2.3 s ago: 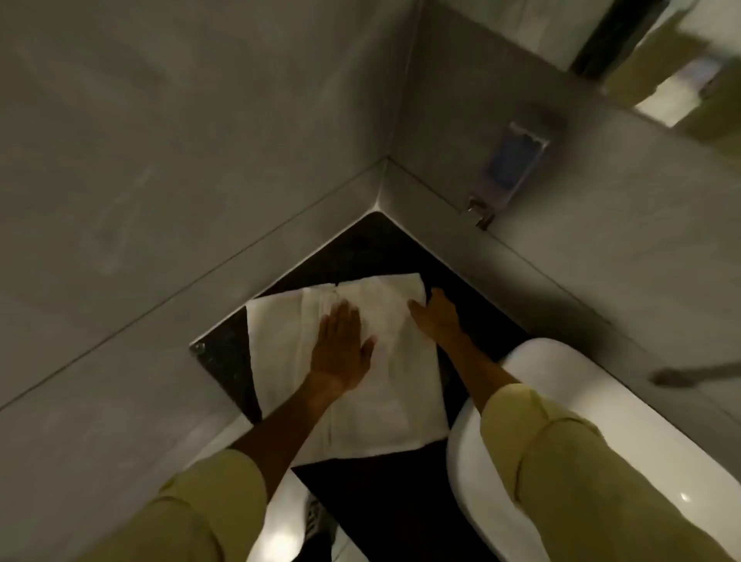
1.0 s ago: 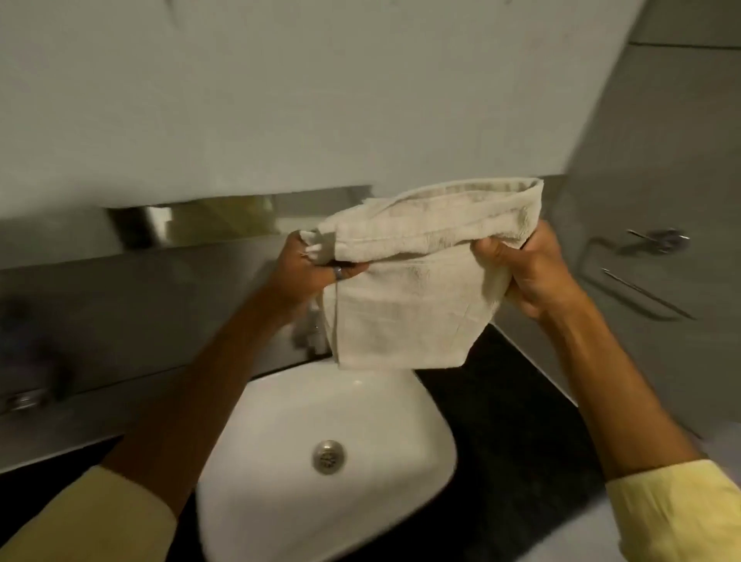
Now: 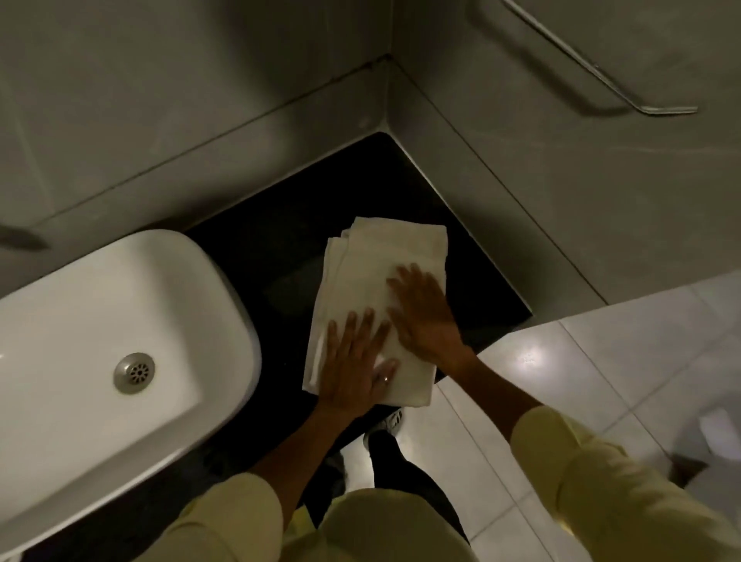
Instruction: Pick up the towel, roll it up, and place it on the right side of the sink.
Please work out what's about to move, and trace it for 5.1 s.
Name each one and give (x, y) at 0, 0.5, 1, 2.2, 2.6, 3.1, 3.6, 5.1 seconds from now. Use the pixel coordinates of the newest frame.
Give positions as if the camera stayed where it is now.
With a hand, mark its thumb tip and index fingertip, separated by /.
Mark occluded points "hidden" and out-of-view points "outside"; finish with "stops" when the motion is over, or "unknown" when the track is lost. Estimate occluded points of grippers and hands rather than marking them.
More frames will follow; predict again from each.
white hand towel: (376, 311) (380, 309) (379, 314) (375, 329) (377, 331) (376, 343) (374, 357) (340, 299)
left hand: (394, 362)/(383, 323) (381, 264)/(390, 236) (377, 241)/(383, 220) (361, 299)/(371, 283) (364, 290)/(375, 271) (351, 357)/(363, 345) (355, 348)/(379, 314) (316, 305)/(349, 284)
right hand: (392, 311)/(394, 279) (411, 249)/(417, 213) (431, 244)/(429, 234) (422, 328)/(420, 292) (414, 304)/(411, 276) (404, 379)/(414, 338) (400, 359)/(405, 320) (348, 347)/(350, 298)

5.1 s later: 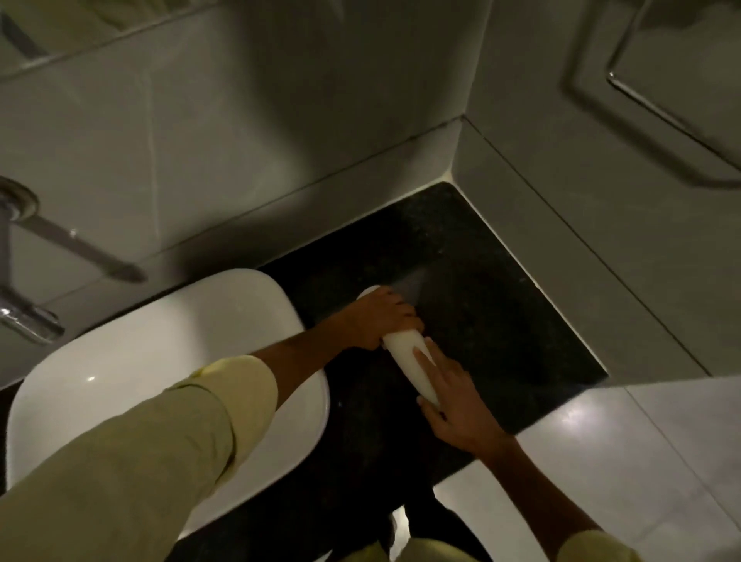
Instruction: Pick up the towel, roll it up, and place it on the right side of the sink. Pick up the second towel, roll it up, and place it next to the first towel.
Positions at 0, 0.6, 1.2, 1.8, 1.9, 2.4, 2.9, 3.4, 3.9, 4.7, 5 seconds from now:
white hand towel: (405, 345) (347, 271) stops
white hand towel: hidden hidden outside outside outside outside (425, 412) (496, 383) (481, 380) (480, 388) (482, 390)
left hand: (382, 350)/(415, 331) (328, 271)/(354, 230) (56, 554)/outside outside outside outside (409, 399)/(406, 317) (453, 393)/(441, 345) (471, 324)/(496, 280) (471, 322)/(490, 310) (467, 333)/(481, 325)
right hand: (416, 398)/(421, 348) (352, 317)/(352, 270) (39, 549)/(16, 489) outside/(12, 533) outside/(14, 549) outside (481, 394)/(512, 370) (526, 399)/(551, 382) (512, 341)/(526, 307) (529, 357)/(527, 332) (530, 362)/(527, 347)

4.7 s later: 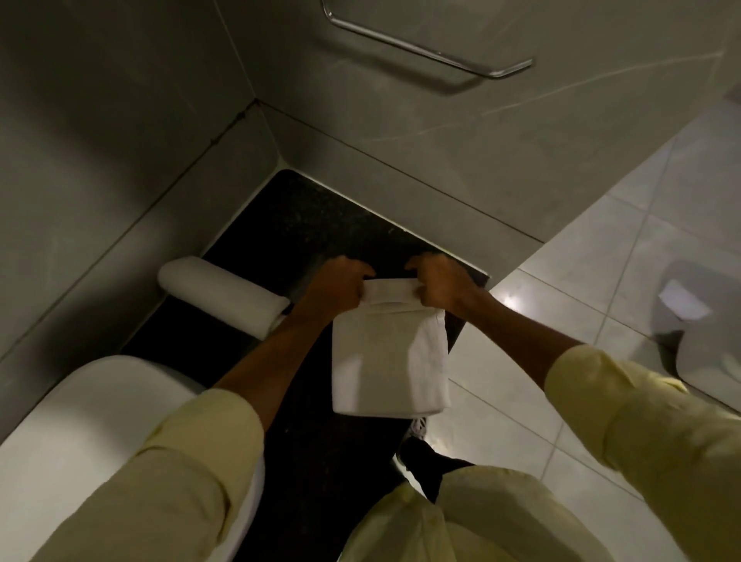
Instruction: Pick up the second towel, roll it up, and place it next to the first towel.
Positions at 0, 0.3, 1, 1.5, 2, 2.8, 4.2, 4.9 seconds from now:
white hand towel: (390, 345) (391, 347) (395, 361) (400, 374) (392, 380) (391, 366) (296, 267) (234, 262)
left hand: (359, 291)/(371, 271) (361, 303)/(369, 289) (365, 309)/(374, 287) (363, 357)/(373, 330) (365, 353)/(383, 332) (364, 403)/(373, 364) (262, 288)/(203, 309) (276, 289)/(201, 297)
right hand: (420, 295)/(411, 274) (420, 300)/(415, 287) (427, 320)/(421, 294) (427, 356)/(422, 337) (426, 356)/(418, 333) (433, 396)/(423, 373) (319, 292)/(304, 247) (240, 285)/(234, 246)

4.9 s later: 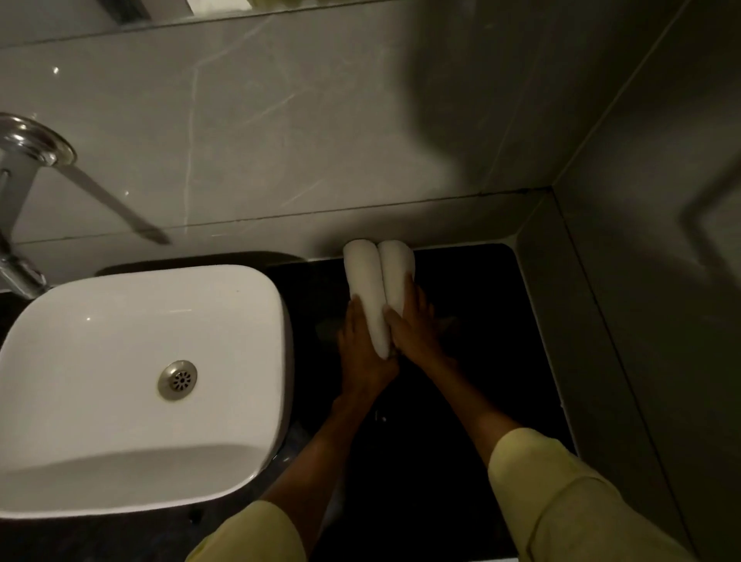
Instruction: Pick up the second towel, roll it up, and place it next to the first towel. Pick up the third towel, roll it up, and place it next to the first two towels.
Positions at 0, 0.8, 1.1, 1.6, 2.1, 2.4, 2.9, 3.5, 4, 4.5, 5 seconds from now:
white hand towel: hidden hidden outside outside outside (7, 488) (379, 416) (447, 441) (441, 445) (451, 441) (450, 453)
left hand: (406, 343)/(353, 295) (404, 361)/(346, 307) (306, 372)/(270, 325) outside outside outside (228, 506)/(291, 413) (388, 480)/(390, 421) (460, 445)/(489, 391) (485, 380)/(527, 343) (468, 405)/(493, 388)
right hand: (386, 309)/(410, 274) (395, 291)/(424, 274) (324, 325)/(347, 286) outside outside outside (312, 542)/(394, 496) (470, 527)/(500, 527) (480, 449)/(488, 412) (506, 412)/(547, 376) (524, 461)/(532, 431)

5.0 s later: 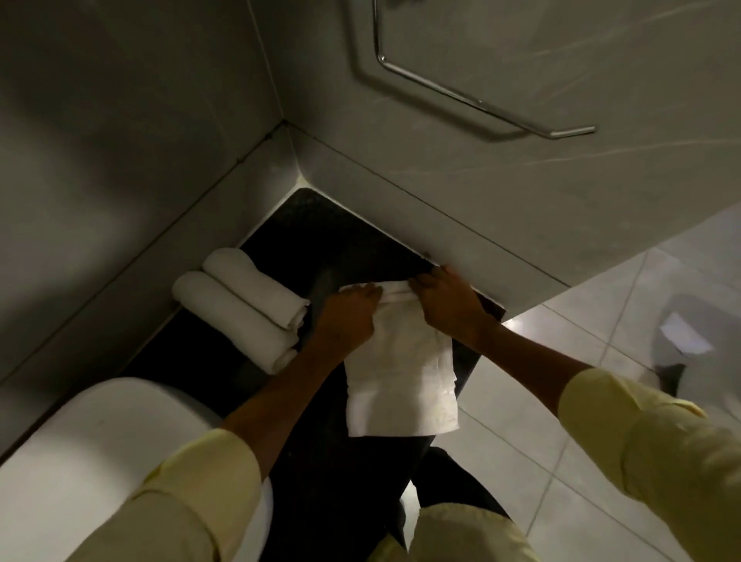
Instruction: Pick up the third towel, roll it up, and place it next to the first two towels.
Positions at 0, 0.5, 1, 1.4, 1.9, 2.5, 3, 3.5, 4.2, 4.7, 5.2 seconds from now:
white hand towel: (235, 321) (235, 321) (235, 321) (235, 321) (235, 321) (235, 321) (235, 321) (235, 321) (235, 321) (239, 317) (224, 310)
white hand towel: (399, 357) (396, 360) (397, 368) (398, 372) (401, 382) (398, 393) (402, 374) (398, 380) (300, 271) (278, 270) (269, 261)
left hand: (371, 311)/(376, 285) (367, 306)/(375, 289) (366, 358)/(373, 339) (373, 339)/(382, 313) (378, 412)/(387, 384) (379, 403)/(393, 366) (362, 405)/(380, 369) (371, 411)/(390, 363) (258, 296)/(197, 304) (265, 297)/(199, 298) (273, 301)/(217, 303)
right hand: (431, 309)/(420, 288) (419, 305)/(415, 285) (434, 356)/(428, 328) (432, 344)/(418, 317) (438, 406)/(428, 372) (426, 400)/(422, 373) (423, 416)/(421, 381) (422, 400)/(413, 373) (303, 287)/(300, 241) (256, 267)/(251, 231) (269, 281)/(256, 251)

